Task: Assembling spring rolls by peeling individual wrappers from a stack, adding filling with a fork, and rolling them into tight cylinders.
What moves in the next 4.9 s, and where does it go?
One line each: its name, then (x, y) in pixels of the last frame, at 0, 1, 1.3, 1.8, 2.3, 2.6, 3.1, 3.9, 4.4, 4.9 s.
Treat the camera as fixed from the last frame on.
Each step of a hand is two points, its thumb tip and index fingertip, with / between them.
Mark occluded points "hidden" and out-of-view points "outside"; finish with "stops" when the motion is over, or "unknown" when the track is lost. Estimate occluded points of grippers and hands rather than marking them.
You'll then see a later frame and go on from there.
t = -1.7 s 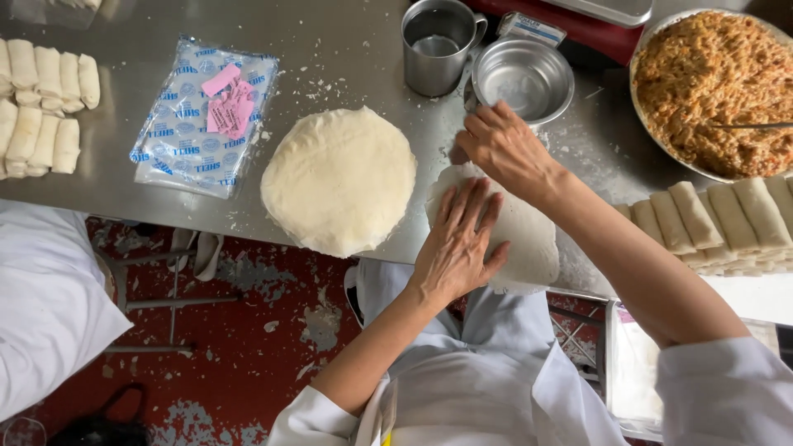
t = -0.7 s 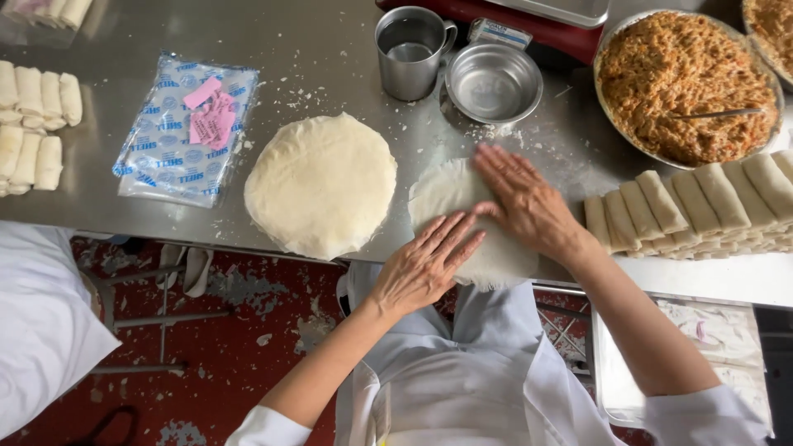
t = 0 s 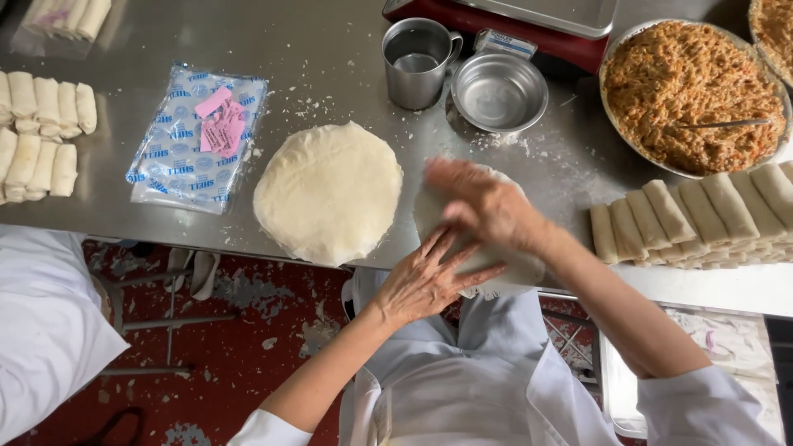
thin round spring roll wrapper: (481, 230) (481, 230) (481, 230) (481, 230) (481, 230) (481, 230) (481, 230) (480, 213) (473, 216) (489, 206)
metal fork: (724, 124) outside (764, 135) (789, 88) (524, 258) (505, 259) (647, 221) (717, 111) stops
left hand: (466, 288)/(507, 270) (456, 284)/(479, 225) (457, 276)/(497, 226) (464, 277)/(496, 229) (449, 276)/(445, 218) (449, 269)/(460, 214) (462, 280)/(484, 231) (462, 258)/(477, 235) (436, 236)/(441, 225) (463, 233)/(466, 234)
right hand: (441, 215)/(430, 169) outside (790, 129)/(777, 120) outside (573, 279)/(551, 267) (552, 273)/(520, 255) (659, 228)/(640, 232) (482, 263)/(483, 228) (523, 236)/(508, 208) (469, 229)/(469, 187)

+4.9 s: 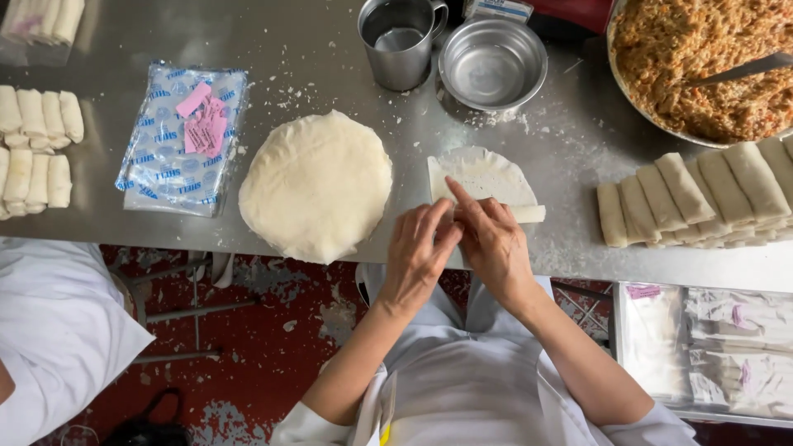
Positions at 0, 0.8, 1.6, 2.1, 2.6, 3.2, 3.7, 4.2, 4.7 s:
thin round spring roll wrapper: (483, 193) (468, 188) (466, 182) (469, 171) (453, 173) (453, 176) (466, 173) (474, 163) (459, 152)
left hand: (452, 228)/(454, 229) (462, 239)/(483, 211) (442, 198)/(454, 192) (449, 210)/(476, 179) (445, 224)/(466, 192) (461, 210)/(471, 188) (454, 177)/(447, 182) (454, 168)/(460, 157) (451, 169)/(463, 151)
right hand: (459, 222)/(453, 180) (476, 225)/(466, 222) (480, 196)/(480, 174) (464, 96)/(503, 101) (457, 228)/(446, 164) (444, 181)/(433, 140) (475, 177)/(478, 173) (479, 161)/(479, 158) (482, 164)/(483, 139)

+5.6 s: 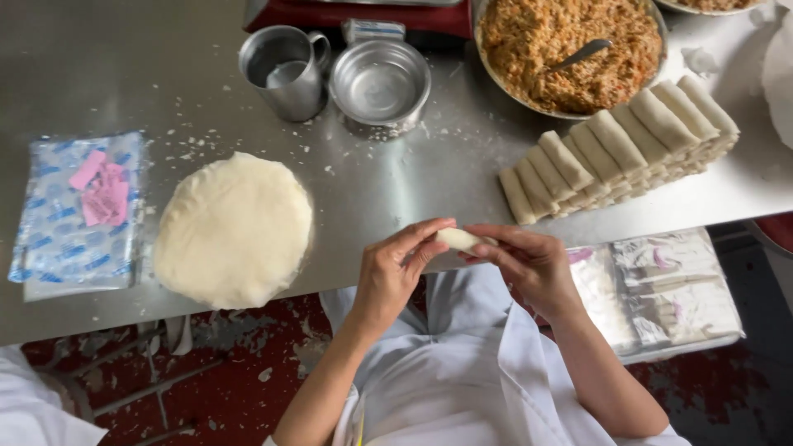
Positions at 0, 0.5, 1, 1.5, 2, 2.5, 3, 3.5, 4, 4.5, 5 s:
thin round spring roll wrapper: (460, 239) (593, 124) hidden hidden hidden hidden hidden hidden hidden hidden hidden
thin round spring roll wrapper: (233, 230) (233, 230) (233, 230) (228, 236) (223, 234) (258, 193) (387, 228) (410, 226) (393, 226) stops
left hand: (449, 246)/(452, 216) (397, 265)/(398, 225) (172, 314)/(136, 290) (124, 338)/(92, 311) (190, 302)/(198, 298) (193, 282)/(67, 227) (354, 201)/(354, 184) (353, 213)/(350, 209) (400, 256)/(395, 211) (415, 292)/(409, 238) (413, 294)/(416, 243)
right hand: (471, 256)/(470, 230) (575, 153)/(583, 142) unknown

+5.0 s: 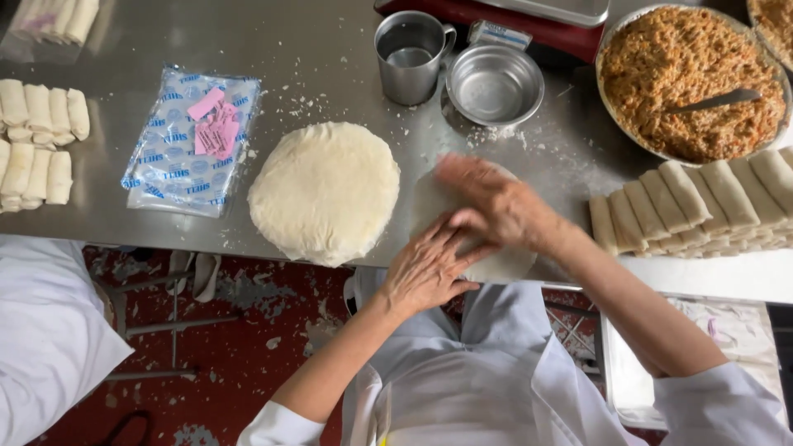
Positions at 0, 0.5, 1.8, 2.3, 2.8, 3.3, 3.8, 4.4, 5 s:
metal fork: (715, 100) (715, 100) hidden outside (777, 70) (792, 73) (530, 246) (531, 246) (521, 237)
left hand: (485, 290)/(505, 241) (471, 289)/(507, 246) (475, 267)/(469, 225) (478, 263)/(475, 227) (489, 263)/(484, 231) (487, 266)/(484, 232) (472, 268)/(441, 212) (475, 266)/(449, 211) (479, 266)/(455, 210)
right hand: (448, 217)/(442, 167) (413, 155)/(396, 104) (665, 131)/(670, 130) outside outside/(767, 69) (785, 89)/(792, 74) (550, 251)/(534, 245) (573, 251)/(552, 236) (554, 238)/(533, 228)

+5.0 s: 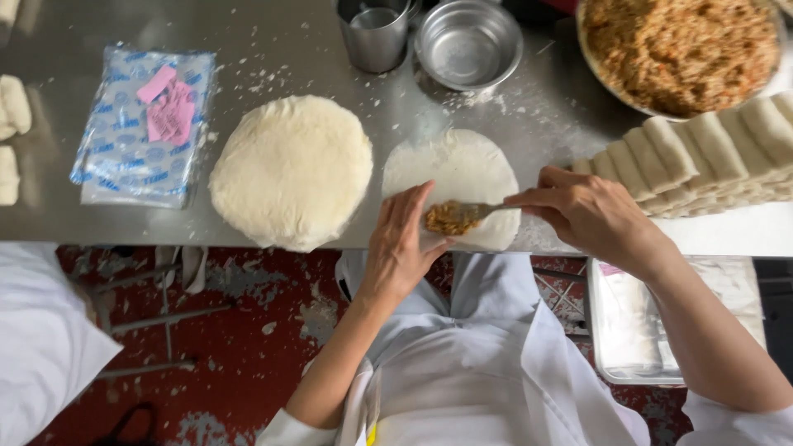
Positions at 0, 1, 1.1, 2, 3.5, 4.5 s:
thin round spring roll wrapper: (451, 191) (451, 191) (451, 191) (451, 191) (463, 174) (444, 180)
metal fork: (493, 208) outside outside (738, 62) hidden (705, 49)
left hand: (457, 240)/(428, 182) (458, 245)/(446, 195) (457, 245)/(449, 196) (453, 242)/(449, 200) (451, 182)/(435, 175) (408, 197)/(407, 193)
right hand: (534, 205)/(512, 196) outside outside (766, 65)/(759, 61) unknown

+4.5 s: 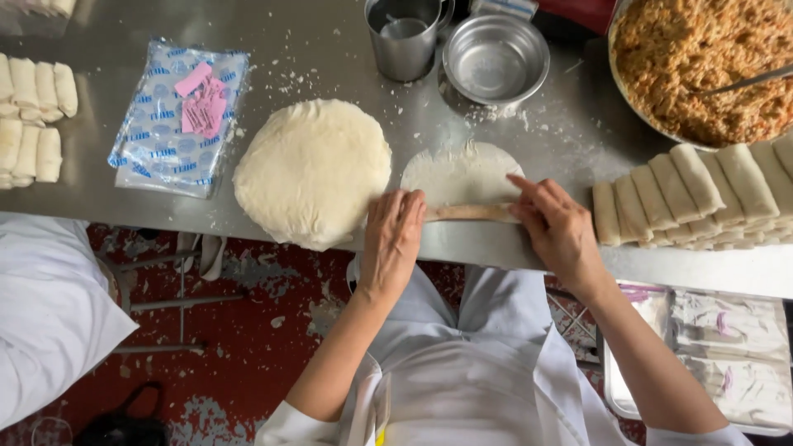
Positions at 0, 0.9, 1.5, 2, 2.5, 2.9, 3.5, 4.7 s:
thin round spring roll wrapper: (463, 192) (478, 182) (465, 175) (465, 181) (467, 174) stops
left hand: (426, 206)/(425, 202) (453, 218)/(474, 195) (456, 227)/(474, 200) (458, 226)/(468, 183) (448, 194)/(455, 179) (451, 175)/(455, 175) (442, 190)/(476, 167) (455, 190)/(479, 154)
right hand: (515, 202)/(510, 176) (502, 214)/(486, 183) (491, 209)/(488, 198) (470, 220)/(473, 195) (480, 214)/(469, 197) (482, 182)/(483, 152) (468, 114)/(470, 84) (482, 184)/(479, 159)

